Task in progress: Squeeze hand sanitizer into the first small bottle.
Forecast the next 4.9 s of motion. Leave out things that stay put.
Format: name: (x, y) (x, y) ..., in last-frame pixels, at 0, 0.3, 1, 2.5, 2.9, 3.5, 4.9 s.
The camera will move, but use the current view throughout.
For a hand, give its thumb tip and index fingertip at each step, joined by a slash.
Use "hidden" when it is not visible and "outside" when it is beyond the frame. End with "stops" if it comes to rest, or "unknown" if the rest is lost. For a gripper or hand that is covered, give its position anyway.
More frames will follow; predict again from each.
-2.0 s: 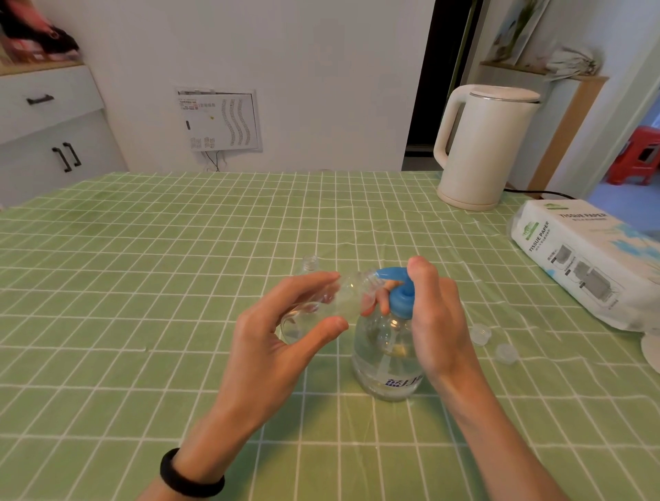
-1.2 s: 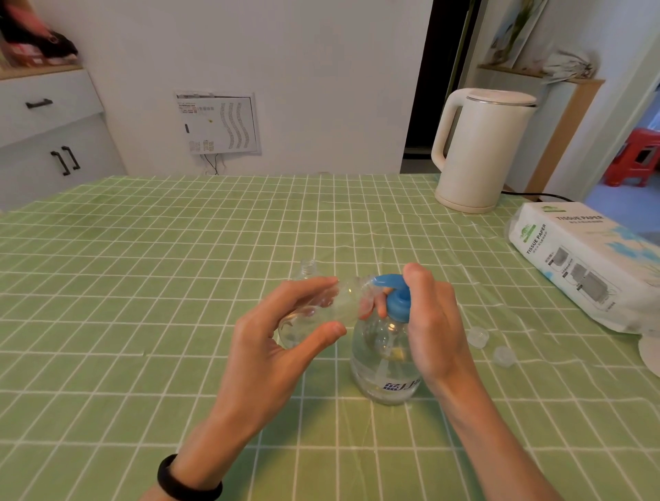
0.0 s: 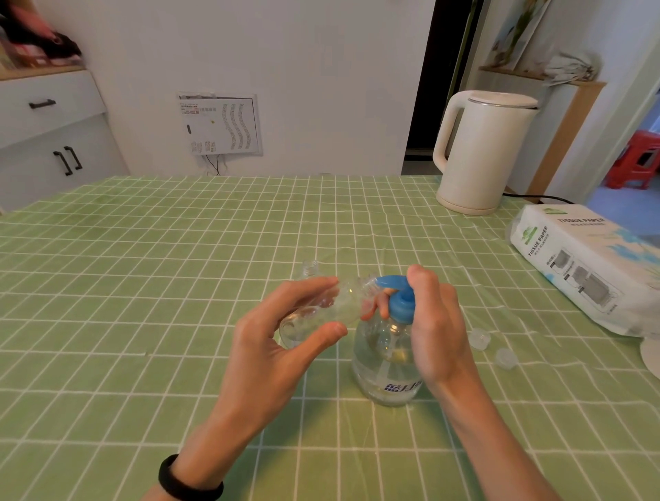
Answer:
right hand: (413, 268)/(386, 320) (426, 260)/(386, 320) (427, 256)/(384, 321) (406, 266)/(386, 323) (416, 260)/(386, 322) (415, 259)/(384, 322) (402, 270)/(385, 324)

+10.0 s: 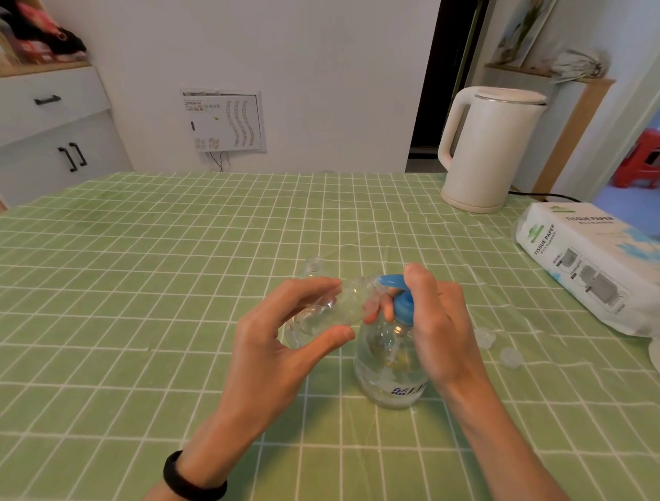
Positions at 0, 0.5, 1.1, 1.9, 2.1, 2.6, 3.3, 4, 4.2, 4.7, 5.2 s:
right hand: (410, 268)/(383, 326) (403, 273)/(387, 327) (404, 273)/(386, 325) (412, 264)/(390, 327) (418, 258)/(390, 324) (418, 260)/(388, 323) (416, 256)/(387, 321) (415, 259)/(386, 321) (407, 267)/(390, 323) (410, 261)/(389, 325) (416, 259)/(386, 323)

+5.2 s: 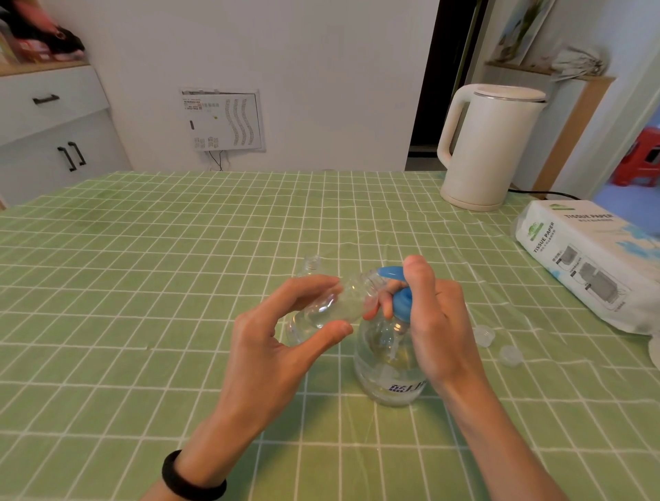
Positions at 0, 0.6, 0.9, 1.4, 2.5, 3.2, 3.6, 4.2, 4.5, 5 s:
right hand: (414, 256)/(385, 321) (417, 254)/(384, 320) (412, 263)/(388, 323) (410, 264)/(388, 322) (415, 260)/(389, 323) (402, 272)/(389, 325) (419, 255)/(387, 321) (421, 256)/(389, 321) (403, 270)/(388, 325) (440, 249)/(385, 322)

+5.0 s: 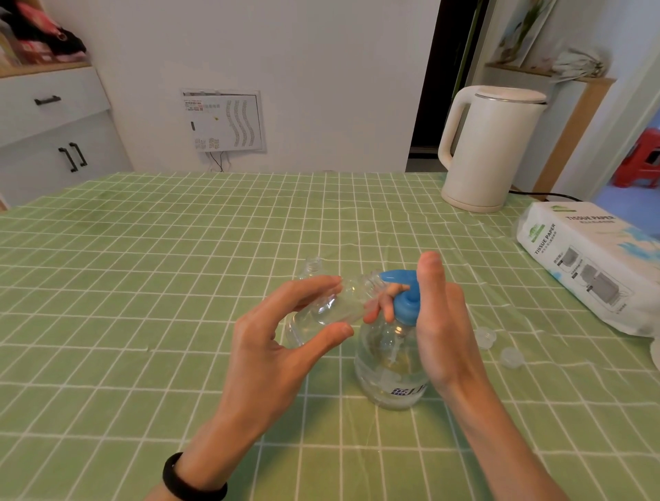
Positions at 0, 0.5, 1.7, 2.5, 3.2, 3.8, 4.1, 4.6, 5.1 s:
right hand: (442, 251)/(386, 323) (409, 268)/(391, 325) (412, 264)/(390, 325) (409, 274)/(390, 325) (410, 265)/(391, 325) (408, 265)/(393, 329) (419, 257)/(388, 325) (420, 256)/(390, 327) (414, 260)/(392, 325)

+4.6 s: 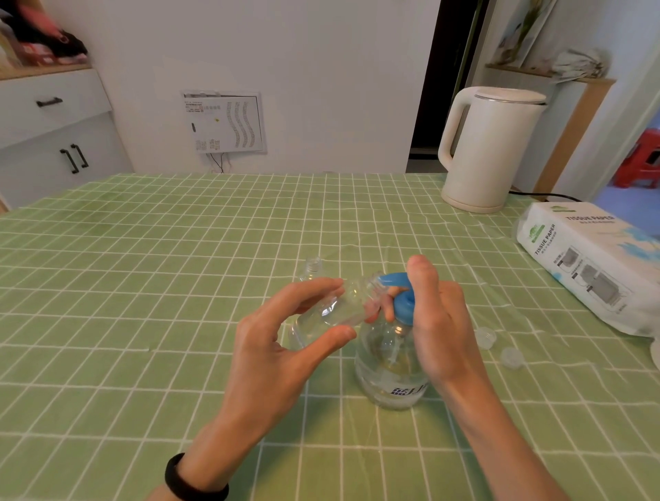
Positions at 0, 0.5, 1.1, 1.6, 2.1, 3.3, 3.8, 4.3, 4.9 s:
right hand: (419, 256)/(390, 327) (413, 260)/(392, 325) (410, 268)/(393, 325) (411, 269)/(393, 323) (414, 263)/(393, 326) (419, 257)/(391, 327) (420, 256)/(391, 325) (447, 190)/(383, 255) (394, 252)/(373, 275)

